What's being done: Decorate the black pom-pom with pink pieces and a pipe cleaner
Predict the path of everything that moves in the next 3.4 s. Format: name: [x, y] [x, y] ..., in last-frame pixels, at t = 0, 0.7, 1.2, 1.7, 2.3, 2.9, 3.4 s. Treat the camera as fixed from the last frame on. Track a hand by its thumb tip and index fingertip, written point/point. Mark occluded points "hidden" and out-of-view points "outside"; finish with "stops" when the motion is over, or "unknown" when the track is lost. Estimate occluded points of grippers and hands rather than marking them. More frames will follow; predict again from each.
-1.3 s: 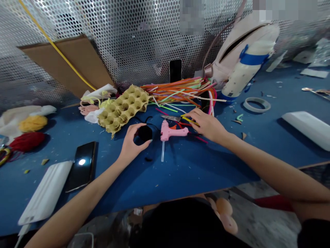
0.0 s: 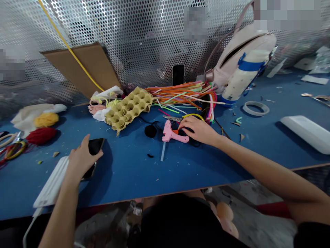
black smartphone with a lit screen: [93, 157] [104, 157] [109, 157] stops
left hand: [102, 149]/[89, 136] [115, 147]/[105, 131] [105, 130]/[96, 120] [100, 131]/[100, 124] [101, 131]/[103, 128] stops
right hand: [183, 129]/[179, 130] [184, 125]/[178, 127] [113, 169]/[116, 140] [107, 169]/[108, 133] [105, 168]/[109, 133] [106, 165]/[108, 133] [110, 166]/[107, 134]

